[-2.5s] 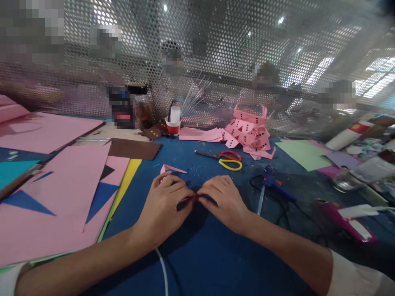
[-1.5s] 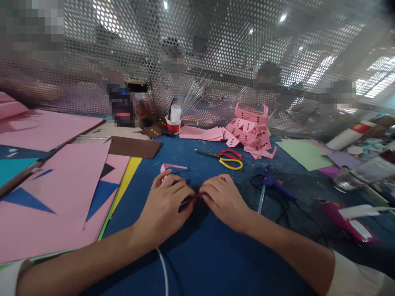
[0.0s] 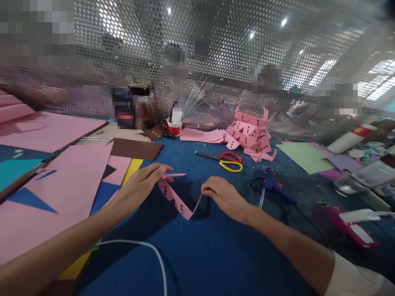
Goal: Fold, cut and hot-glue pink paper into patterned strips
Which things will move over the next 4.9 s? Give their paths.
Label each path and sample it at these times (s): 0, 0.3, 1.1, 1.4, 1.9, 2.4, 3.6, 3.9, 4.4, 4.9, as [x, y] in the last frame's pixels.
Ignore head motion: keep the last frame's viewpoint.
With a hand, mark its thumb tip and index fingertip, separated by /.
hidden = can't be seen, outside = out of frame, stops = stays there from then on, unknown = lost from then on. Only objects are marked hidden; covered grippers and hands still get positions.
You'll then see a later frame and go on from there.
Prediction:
pink paper glasses with dotted lenses: [177, 200] [177, 205] [179, 209] [181, 212] [183, 210] [184, 212] [188, 226] [186, 227] [184, 229] [183, 229]
left hand: [166, 166]/[172, 169] [164, 175]/[169, 175] [167, 179]/[171, 179] [168, 182]/[171, 181] [170, 184]/[171, 183] [170, 184]/[171, 186] [176, 193]/[178, 194] [183, 190]/[180, 198] stops
right hand: [204, 190]/[203, 194] [204, 192]/[202, 197] [205, 192]/[202, 197] [206, 189]/[201, 193] [208, 186]/[203, 188] [207, 187]/[203, 189] [186, 192]/[186, 191] stops

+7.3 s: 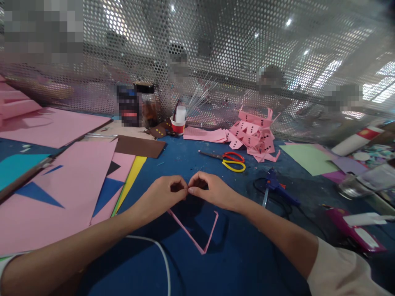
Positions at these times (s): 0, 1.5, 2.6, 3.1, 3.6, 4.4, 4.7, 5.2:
pink paper glasses with dotted lenses: [187, 231] [186, 231] [186, 235] [181, 240] [188, 228] [190, 225] [192, 223] [192, 222]
right hand: [189, 191]/[190, 188] [189, 192]/[190, 193] [190, 192]/[191, 192] [190, 190]/[190, 192] [190, 190]/[190, 192] [194, 186]/[193, 188] [194, 183]/[193, 188] [194, 181]/[192, 185]

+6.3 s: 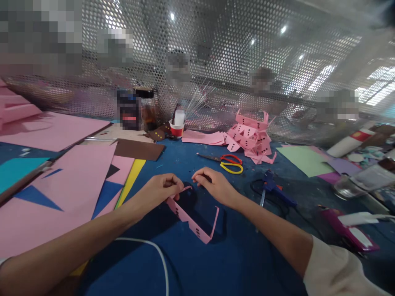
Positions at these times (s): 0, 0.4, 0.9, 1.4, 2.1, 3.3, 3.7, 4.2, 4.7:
pink paper glasses with dotted lenses: [189, 220] [191, 214] [196, 210] [199, 205] [201, 207] [201, 207] [201, 204] [201, 201] [201, 199]
left hand: [184, 188]/[182, 190] [187, 183]/[181, 188] [187, 182]/[183, 187] [186, 181]/[182, 187] [186, 180]/[189, 187] [184, 179]/[185, 184] [185, 179]/[184, 186] [182, 178]/[183, 184] [181, 177]/[182, 180]
right hand: [197, 176]/[192, 179] [215, 175]/[213, 177] [221, 192]/[222, 196] [226, 189]/[224, 197] [225, 194]/[225, 197] [224, 196]/[225, 197] [225, 192]/[227, 196] [226, 189]/[227, 193] [227, 187]/[228, 191]

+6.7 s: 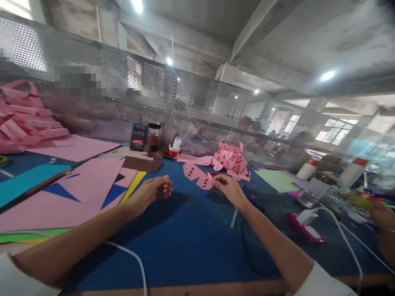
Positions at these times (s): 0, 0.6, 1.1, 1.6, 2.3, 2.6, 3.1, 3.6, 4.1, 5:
pink paper glasses with dotted lenses: [198, 174] [228, 146] hidden hidden [226, 148] [226, 149] [225, 153] stops
left hand: [171, 177]/[172, 185] [173, 179]/[173, 188] [172, 179]/[172, 188] [173, 179]/[173, 190] [173, 178]/[173, 189] [173, 177]/[173, 188] [173, 178]/[173, 189] [172, 178]/[172, 191] [174, 183]/[171, 192] [177, 192]/[173, 197]
right hand: [212, 181]/[212, 182] [238, 143]/[237, 142] unknown

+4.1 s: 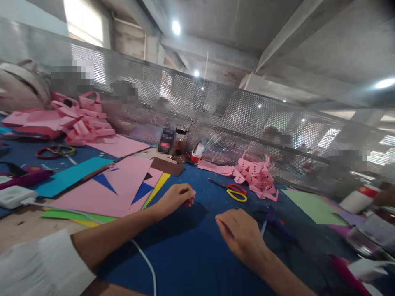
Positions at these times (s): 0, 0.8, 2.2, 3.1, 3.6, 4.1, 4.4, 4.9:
triangular pink paper sheet: [128, 178] [128, 178] hidden [215, 194] [217, 200] [219, 214] [202, 230] [203, 237]
left hand: [199, 191]/[194, 199] [200, 201]/[195, 205] unknown
right hand: [222, 222]/[217, 223] [214, 233]/[213, 233] [216, 236]/[212, 235] [243, 198]/[239, 192] [243, 201]/[243, 207] [248, 227]/[246, 213] [240, 263]/[233, 246] [232, 264]/[229, 264]

